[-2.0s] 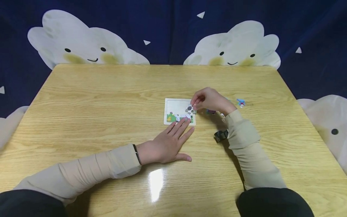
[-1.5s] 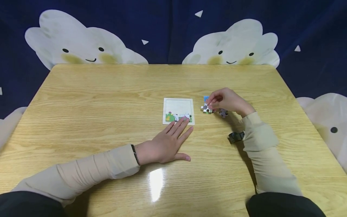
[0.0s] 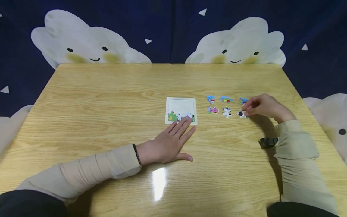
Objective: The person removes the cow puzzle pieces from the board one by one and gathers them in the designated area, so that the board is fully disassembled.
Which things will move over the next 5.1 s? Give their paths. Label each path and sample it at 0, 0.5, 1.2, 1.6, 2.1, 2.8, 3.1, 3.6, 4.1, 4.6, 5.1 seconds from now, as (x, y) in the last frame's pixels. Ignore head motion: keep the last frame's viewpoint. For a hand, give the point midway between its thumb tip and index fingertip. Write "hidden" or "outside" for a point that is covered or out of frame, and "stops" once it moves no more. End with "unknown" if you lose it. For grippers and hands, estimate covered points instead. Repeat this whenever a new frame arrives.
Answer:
green-and-yellow corner puzzle piece: (172, 117) (172, 117) (172, 117) (172, 117) (172, 117) (172, 116) (172, 115) (189, 111) (213, 120) (215, 125) (216, 126)
right hand: (244, 112) (244, 111) (207, 110) (179, 109) (175, 109) (174, 110) (175, 110) (192, 106) (214, 114) (216, 119) (217, 120)

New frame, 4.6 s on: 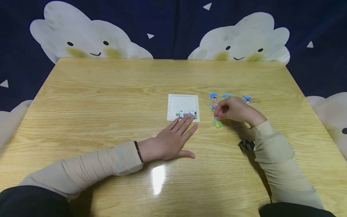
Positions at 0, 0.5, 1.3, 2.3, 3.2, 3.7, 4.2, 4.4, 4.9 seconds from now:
green edge puzzle piece with cow leg: (182, 115) (182, 115) (182, 115) (184, 116) (184, 115) (197, 114) (216, 116) (220, 117) (232, 123)
right hand: (219, 117) (220, 118) (194, 110) (184, 110) (184, 112) (199, 110) (216, 112) (220, 113) (231, 120)

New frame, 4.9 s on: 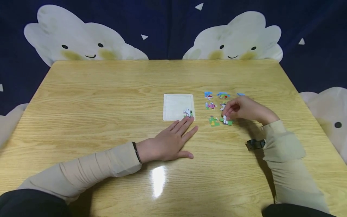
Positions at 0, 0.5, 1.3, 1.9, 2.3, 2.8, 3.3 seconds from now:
corner puzzle piece with white cow body: (188, 113) (188, 113) (188, 113) (188, 114) (188, 113) (189, 112) (211, 115)
right hand: (226, 117) (226, 119) (190, 108) (188, 108) (189, 107) (191, 109) (210, 111)

